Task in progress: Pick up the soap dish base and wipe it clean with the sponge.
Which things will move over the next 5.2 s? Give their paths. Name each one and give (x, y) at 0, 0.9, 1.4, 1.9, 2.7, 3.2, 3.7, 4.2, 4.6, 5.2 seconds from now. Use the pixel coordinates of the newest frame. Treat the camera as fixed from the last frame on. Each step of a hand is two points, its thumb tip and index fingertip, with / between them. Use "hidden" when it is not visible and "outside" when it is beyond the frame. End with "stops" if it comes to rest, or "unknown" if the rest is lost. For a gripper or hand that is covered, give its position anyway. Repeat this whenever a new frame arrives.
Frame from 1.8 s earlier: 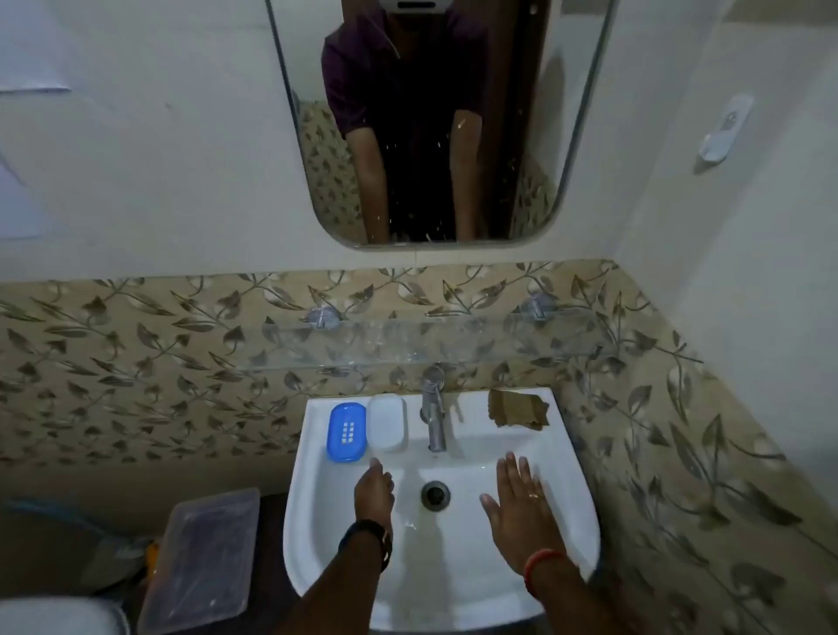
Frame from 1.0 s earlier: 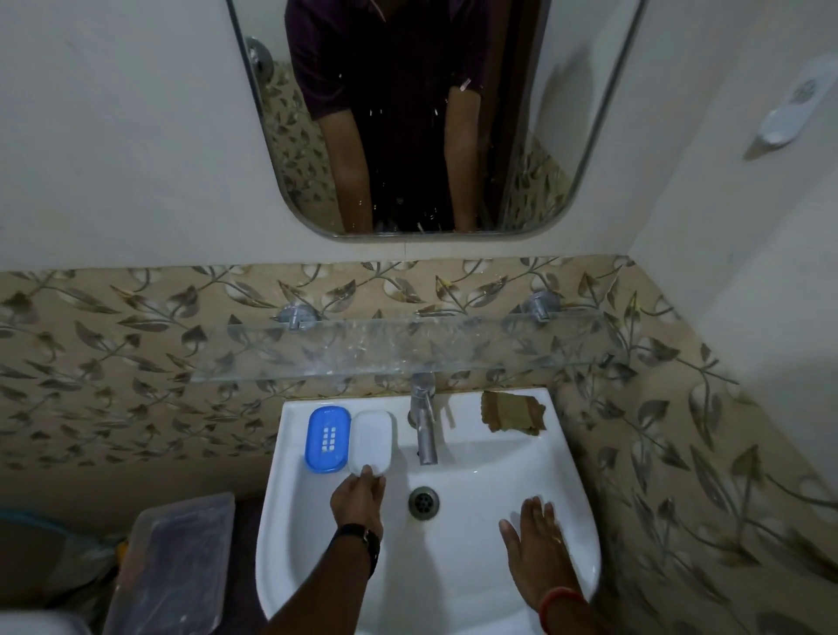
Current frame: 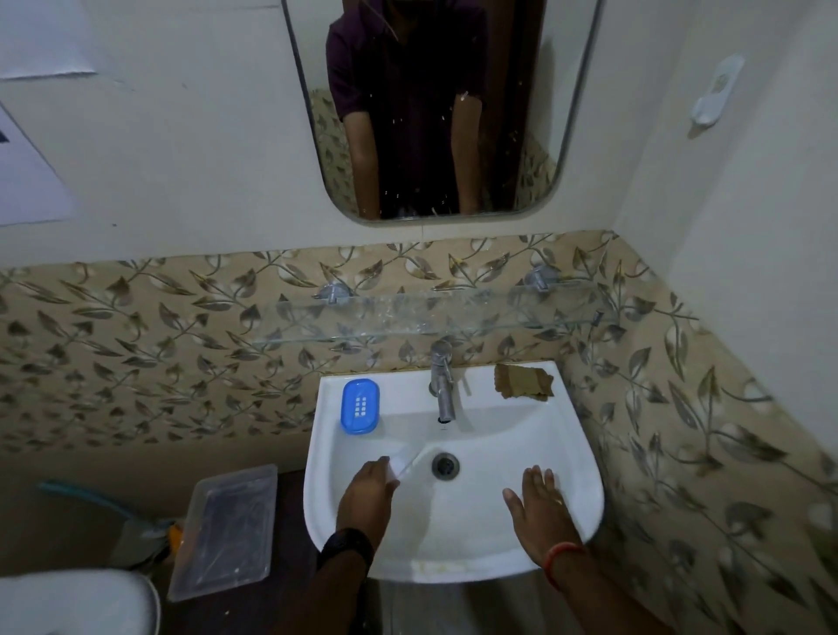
white soap dish base: (403, 461) (415, 469) (418, 460) (451, 461) (463, 430) (456, 427) (453, 416) (472, 392) (473, 397) (483, 375)
olive-brown sponge pad: (524, 382) (520, 379) (517, 397) (469, 443) (481, 399) (469, 397) (470, 385) (486, 366) (488, 366) (479, 387)
left hand: (394, 480)/(386, 456) (403, 489)/(400, 487) (401, 481)/(403, 486) (443, 485)/(434, 474) (449, 416)/(461, 404) (438, 410)/(453, 393) (441, 401)/(454, 386) (458, 374)/(471, 367) (457, 380)/(469, 372) (462, 369)/(477, 351)
right hand: (508, 487)/(531, 467) (529, 403)/(526, 372) (525, 413)/(529, 411) (472, 450)/(464, 431) (485, 397)/(484, 385) (476, 398)/(470, 391) (479, 392)/(470, 377) (494, 372)/(485, 355) (495, 372)/(487, 360) (481, 391)/(470, 377)

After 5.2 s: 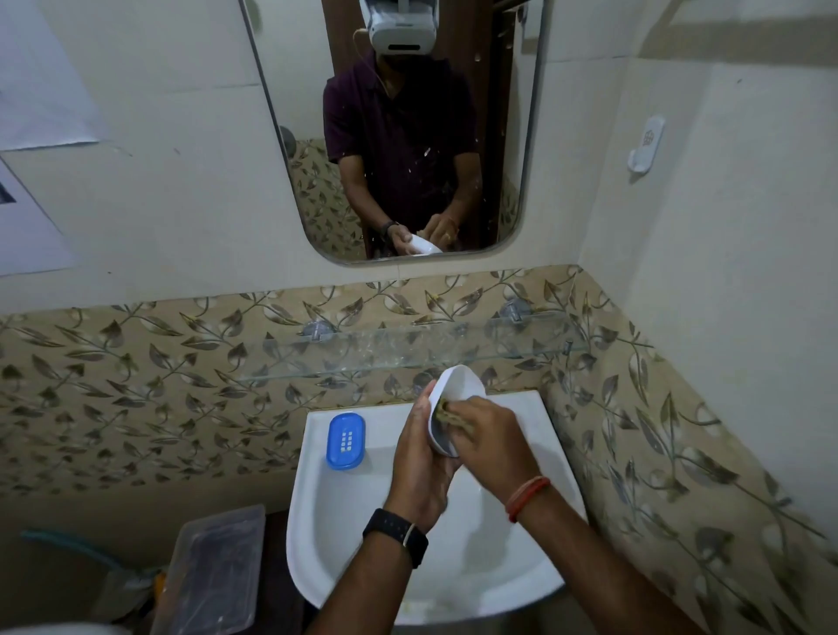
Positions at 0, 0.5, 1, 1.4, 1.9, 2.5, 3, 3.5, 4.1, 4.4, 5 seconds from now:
white soap dish base: (453, 406) (455, 414) (446, 447) (448, 462) (442, 478) (427, 446) (425, 458) (440, 445) (434, 424) (436, 444) (431, 468)
olive-brown sponge pad: (452, 418) (450, 450) (454, 456) (465, 431) (507, 422) (408, 475) (424, 449) (455, 406) (432, 425) (449, 388) (438, 425)
left hand: (432, 401)/(447, 382) (431, 409)/(445, 393) (435, 432)/(448, 414) (436, 445)/(445, 426) (424, 462)/(432, 450) (435, 492)/(426, 435) (445, 493)/(437, 434) (460, 478)/(451, 418) (453, 468)/(437, 414) (441, 495)/(435, 418) (433, 510)/(439, 433)
right hand: (451, 421)/(440, 408) (449, 450)/(434, 439) (452, 459)/(441, 450) (464, 435)/(459, 422) (496, 432)/(489, 408) (453, 496)/(407, 469) (469, 459)/(425, 441) (504, 422)/(458, 397) (478, 452)/(423, 423) (490, 402)/(448, 375) (485, 438)/(440, 413)

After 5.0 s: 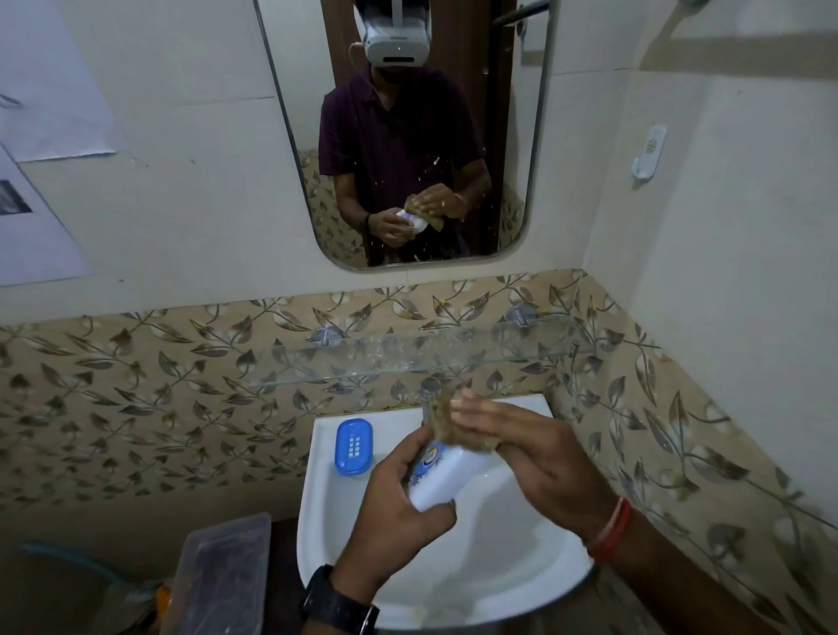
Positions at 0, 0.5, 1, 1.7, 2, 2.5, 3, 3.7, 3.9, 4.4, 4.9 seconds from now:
white soap dish base: (449, 467) (440, 475) (443, 476) (422, 443) (443, 461) (436, 458) (452, 498) (439, 477) (427, 471) (403, 457) (406, 462)
olive-brown sponge pad: (456, 424) (463, 460) (485, 434) (471, 507) (478, 424) (480, 439) (482, 448) (484, 489) (449, 584) (463, 551) (496, 549)
left hand: (452, 509)/(457, 432) (456, 510)/(461, 430) (461, 511)/(462, 431) (404, 418)/(419, 408) (433, 436)/(452, 421) (421, 437)/(434, 426) (436, 467)/(453, 460) (423, 454)/(439, 438) (409, 450)/(418, 436) (382, 449)/(383, 428) (388, 453)/(388, 432)
right hand: (502, 437)/(458, 413) (497, 464)/(459, 448) (518, 451)/(486, 421) (470, 515)/(472, 475) (482, 440)/(480, 395) (480, 445)/(473, 400) (487, 461)/(480, 418) (474, 501)/(465, 458) (448, 583)/(430, 555) (469, 524)/(458, 508) (492, 527)/(480, 504)

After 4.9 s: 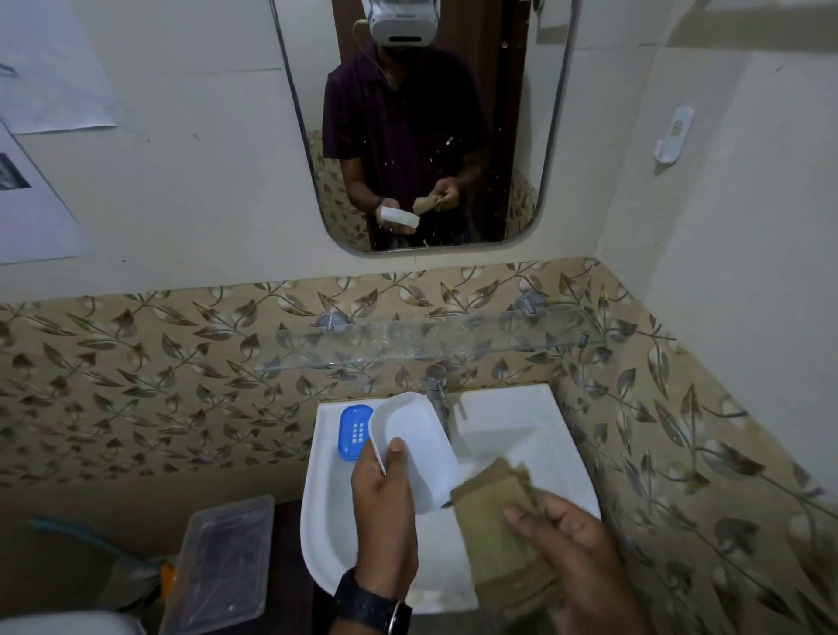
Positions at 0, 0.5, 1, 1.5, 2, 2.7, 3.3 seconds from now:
white soap dish base: (414, 450) (439, 443) (432, 456) (422, 453) (419, 469) (415, 435) (434, 439)
olive-brown sponge pad: (507, 539) (428, 469) (426, 468) (430, 473) (440, 495) (438, 468) (456, 475)
left hand: (396, 441)/(396, 419) (381, 441)/(429, 423) (407, 441)/(417, 412) (408, 426)/(412, 399) (385, 435)/(399, 401) (380, 430)/(434, 431) (393, 439)/(433, 429)
right hand: (503, 518)/(491, 494) (436, 486)/(418, 454) (423, 495)/(418, 478) (433, 492)/(417, 478) (466, 500)/(429, 489) (427, 482)/(399, 468) (457, 486)/(433, 465)

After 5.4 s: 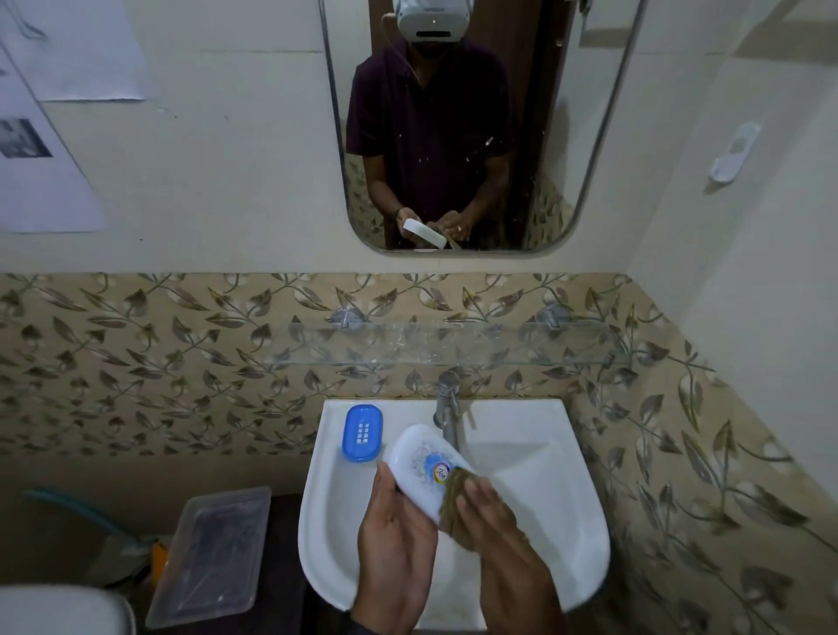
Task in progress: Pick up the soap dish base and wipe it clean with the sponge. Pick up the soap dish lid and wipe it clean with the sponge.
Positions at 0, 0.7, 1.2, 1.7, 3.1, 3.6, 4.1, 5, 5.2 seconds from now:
white soap dish base: (431, 473) (433, 493) (440, 494) hidden (413, 417) stops
blue slotted soap dish lid: (363, 432) (363, 432) (363, 432) (363, 432) hidden hidden (432, 474) (449, 472) (448, 468)
olive-brown sponge pad: (460, 507) (440, 471) hidden hidden hidden hidden (422, 482) (451, 462) (436, 477)
left hand: (392, 462)/(435, 446) (439, 478)/(469, 479) (406, 476)/(428, 464) unknown
right hand: (492, 508)/(466, 489) (453, 481)/(444, 460) unknown

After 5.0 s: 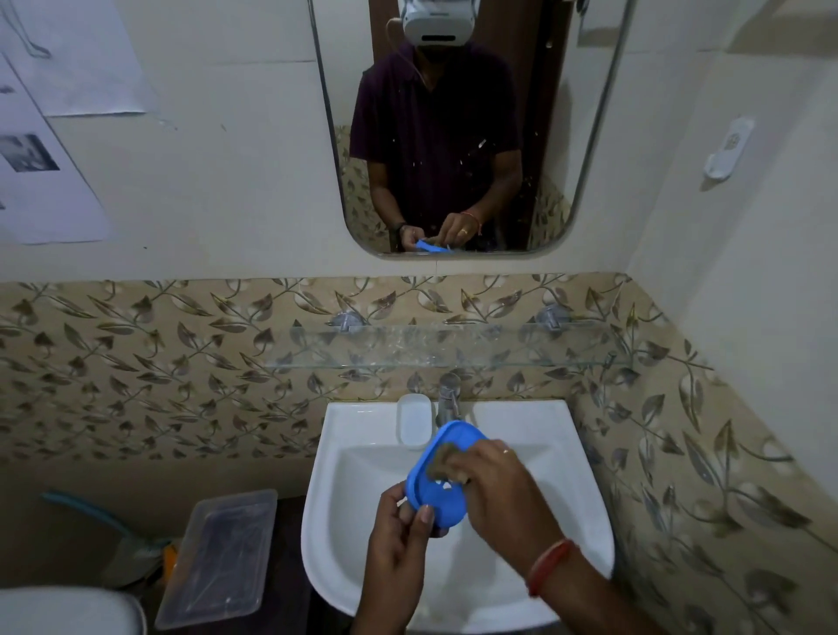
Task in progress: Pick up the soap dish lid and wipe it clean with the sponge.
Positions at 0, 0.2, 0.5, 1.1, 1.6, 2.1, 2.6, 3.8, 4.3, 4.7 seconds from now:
blue slotted soap dish lid: (445, 474) (445, 470) (444, 475) (441, 483) (440, 476) (442, 469) (438, 472) (456, 480) (454, 496) (453, 506)
olive-brown sponge pad: (446, 463) (431, 478) (455, 451) (452, 494) (472, 464) (459, 444) (447, 454) (432, 496) (445, 484) (446, 488)
left hand: (427, 505)/(420, 485) (419, 500)/(418, 483) (417, 509)/(417, 486) (414, 519)/(413, 498) (419, 499)/(409, 486) (420, 504)/(416, 483) (413, 505)/(410, 481) (431, 539)/(430, 491) (439, 531)/(436, 506) (441, 540)/(435, 521)
right hand: (473, 480)/(438, 463) (454, 496)/(420, 479) (472, 472)/(441, 455) (461, 483)/(439, 485) (477, 462)/(458, 452) (466, 463)/(445, 442) (461, 462)/(431, 446) (426, 527)/(402, 497) (459, 495)/(425, 473) (465, 509)/(423, 496)

